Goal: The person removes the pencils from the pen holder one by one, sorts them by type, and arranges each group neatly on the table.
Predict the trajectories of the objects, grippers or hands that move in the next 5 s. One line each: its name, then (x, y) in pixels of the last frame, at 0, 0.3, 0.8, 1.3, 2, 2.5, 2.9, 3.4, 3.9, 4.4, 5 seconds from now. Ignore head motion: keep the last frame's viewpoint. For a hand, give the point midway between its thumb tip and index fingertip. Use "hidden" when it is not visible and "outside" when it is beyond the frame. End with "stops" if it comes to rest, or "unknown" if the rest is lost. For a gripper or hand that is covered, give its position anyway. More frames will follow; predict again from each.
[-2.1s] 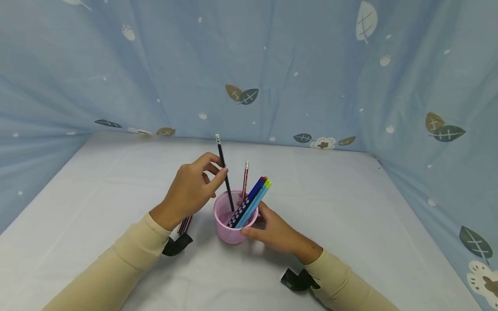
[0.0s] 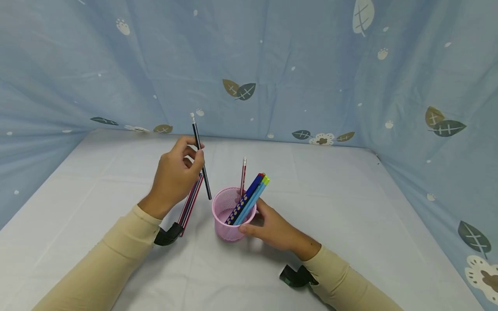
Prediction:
dark blue striped pencil with eraser: (202, 157) (203, 159) (204, 160) (207, 162) (209, 164) (209, 165) (205, 165) (201, 167) (200, 185) (200, 195) (199, 202)
left hand: (199, 149) (200, 151) (204, 153) (206, 154) (208, 157) (208, 157) (205, 156) (200, 156) (202, 175) (201, 185) (200, 187)

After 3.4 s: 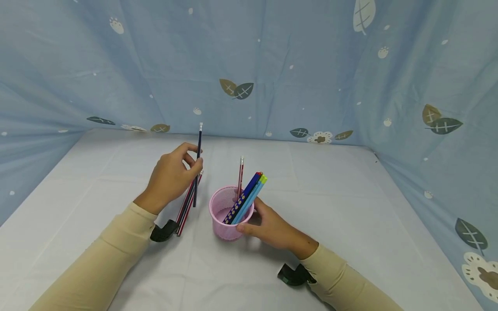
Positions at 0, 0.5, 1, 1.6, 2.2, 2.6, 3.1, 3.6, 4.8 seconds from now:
dark blue striped pencil with eraser: (198, 166) (197, 184) (197, 194) (196, 201) (193, 203) stops
left hand: (197, 155) (199, 174) (198, 184) (198, 186) (198, 187) (206, 173) (227, 169) (234, 177) (238, 190)

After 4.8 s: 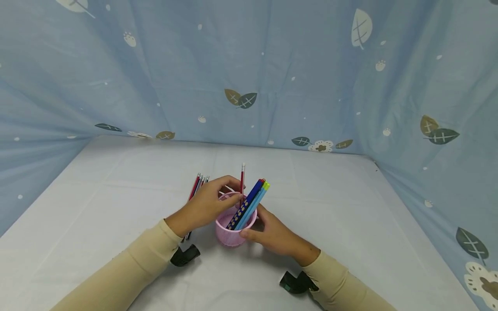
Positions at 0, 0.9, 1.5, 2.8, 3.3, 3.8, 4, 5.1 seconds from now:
red striped pencil with eraser: (241, 189) (239, 190) (234, 186) (211, 164) (203, 160) (200, 156) (197, 154) (191, 185)
left hand: (241, 195) (240, 195) (233, 185) (207, 155) (198, 148) (195, 146) (192, 144) (193, 168)

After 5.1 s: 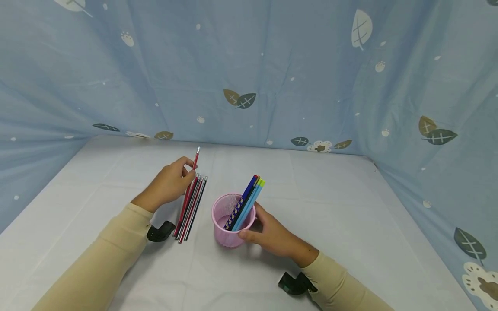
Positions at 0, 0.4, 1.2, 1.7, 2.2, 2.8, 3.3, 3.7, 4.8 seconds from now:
red striped pencil with eraser: (189, 186) (187, 191) (185, 202) stops
left hand: (191, 169) (189, 177) (188, 187) (188, 188) (187, 187) (214, 169) (234, 200) (237, 206) (236, 208)

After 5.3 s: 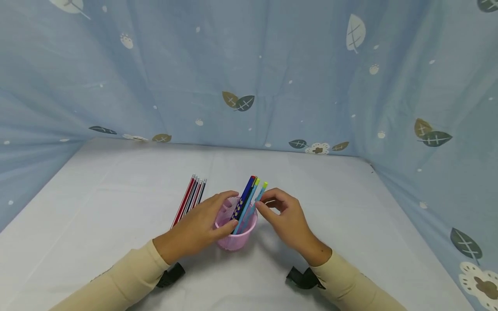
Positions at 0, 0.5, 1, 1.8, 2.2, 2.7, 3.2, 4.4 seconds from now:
light blue pencil with yellow end: (254, 207) (275, 198) (296, 190) (275, 205) (273, 209) (272, 216) (274, 221) (273, 239)
right hand: (254, 205) (277, 193) (298, 180) (272, 189) (270, 192) (268, 197) (265, 210) (263, 203)

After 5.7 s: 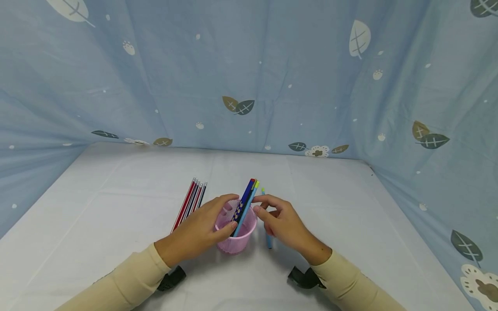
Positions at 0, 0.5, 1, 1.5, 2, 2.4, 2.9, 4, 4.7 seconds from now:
light blue pencil with yellow end: (246, 209) (248, 212) (252, 213) (255, 212) (261, 207) (277, 198) (291, 192) (271, 207) (271, 210)
right hand: (250, 207) (250, 211) (253, 214) (256, 211) (265, 202) (282, 192) (296, 182) (264, 196) (264, 198)

